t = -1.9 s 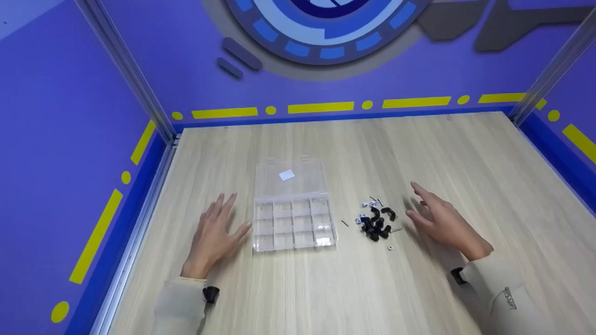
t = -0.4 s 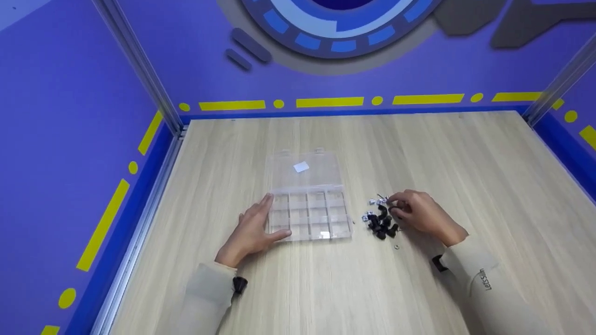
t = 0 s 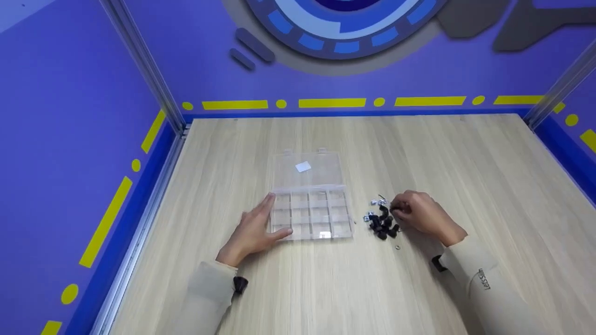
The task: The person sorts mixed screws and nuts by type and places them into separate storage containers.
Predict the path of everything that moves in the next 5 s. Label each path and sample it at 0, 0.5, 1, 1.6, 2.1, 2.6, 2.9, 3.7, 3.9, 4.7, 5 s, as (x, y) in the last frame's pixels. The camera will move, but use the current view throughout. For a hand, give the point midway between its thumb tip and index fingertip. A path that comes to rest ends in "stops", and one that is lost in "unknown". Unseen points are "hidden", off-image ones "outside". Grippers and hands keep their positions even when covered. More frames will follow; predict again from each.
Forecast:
black wing nut: (395, 208) (395, 207) (365, 193) (325, 200) (318, 206) (317, 213) stops
right hand: (395, 213) (396, 211) (363, 199) (332, 199) (325, 208) (323, 212) (323, 214) (326, 209) (332, 203) (371, 210) (376, 217)

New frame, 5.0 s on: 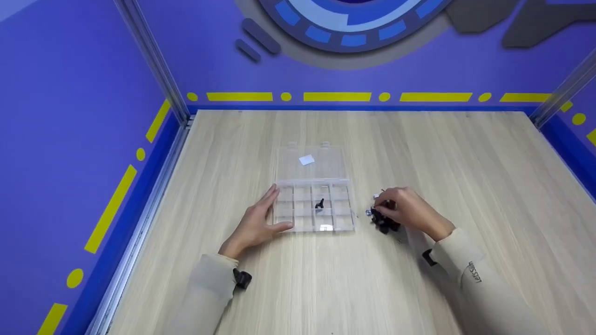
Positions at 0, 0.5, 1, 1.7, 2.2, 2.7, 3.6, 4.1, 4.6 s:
black wing nut: (381, 209) (381, 208) (381, 208) (383, 208) (384, 204) (385, 192) (331, 197) (324, 202) (324, 203)
right hand: (379, 211) (379, 214) (381, 214) (382, 217) (383, 212) (383, 198) (332, 202) (322, 207) (323, 208)

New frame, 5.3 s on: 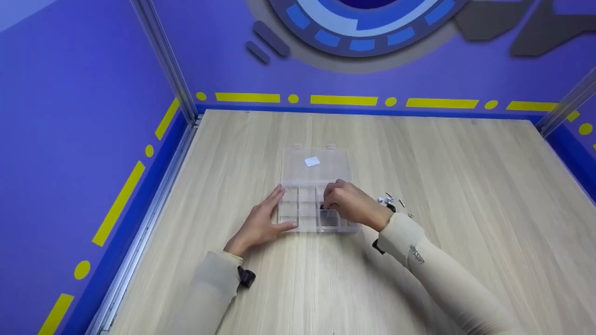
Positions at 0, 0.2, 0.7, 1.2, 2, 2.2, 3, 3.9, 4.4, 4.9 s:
black wing nut: hidden hidden hidden hidden (387, 217) (390, 216) (391, 215) (390, 203) (383, 197) (364, 192)
right hand: (330, 211) (331, 210) (331, 209) (336, 202) (386, 216) (390, 221) (388, 223) (391, 209) (382, 202) (364, 199)

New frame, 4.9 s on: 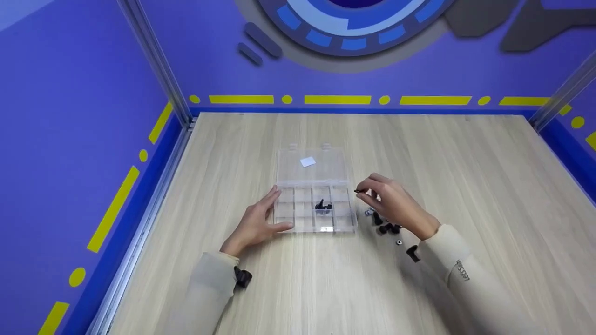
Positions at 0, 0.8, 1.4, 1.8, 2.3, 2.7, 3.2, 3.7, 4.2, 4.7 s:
black wing nut: (359, 191) (331, 198) (325, 203) stops
right hand: (360, 198) (334, 204) (328, 207) (329, 206) (328, 205) (327, 206) (335, 199) (362, 197) (384, 204) (395, 208)

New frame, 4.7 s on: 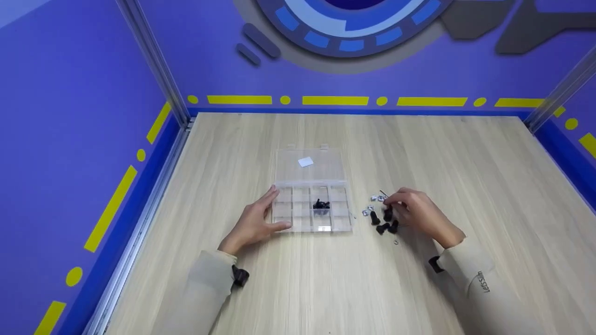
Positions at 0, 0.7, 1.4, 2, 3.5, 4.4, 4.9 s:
black wing nut: (388, 208) (388, 208) (387, 204) (377, 191) (326, 199) (320, 203) (321, 203)
right hand: (392, 208) (391, 211) (390, 208) (378, 198) (330, 204) (323, 206) (325, 208)

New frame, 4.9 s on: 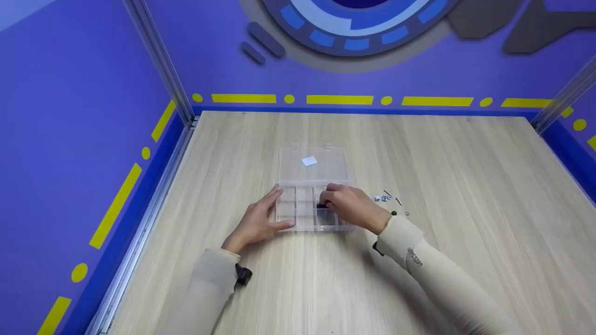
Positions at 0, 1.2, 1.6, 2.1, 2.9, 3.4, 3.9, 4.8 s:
thin metal screw: (399, 201) (399, 201) (399, 201) (397, 197) (396, 196) (385, 192) (337, 190) (289, 206)
right hand: (328, 208) (392, 193) (398, 200) (402, 203) (402, 203) (388, 196) (342, 192) (294, 209)

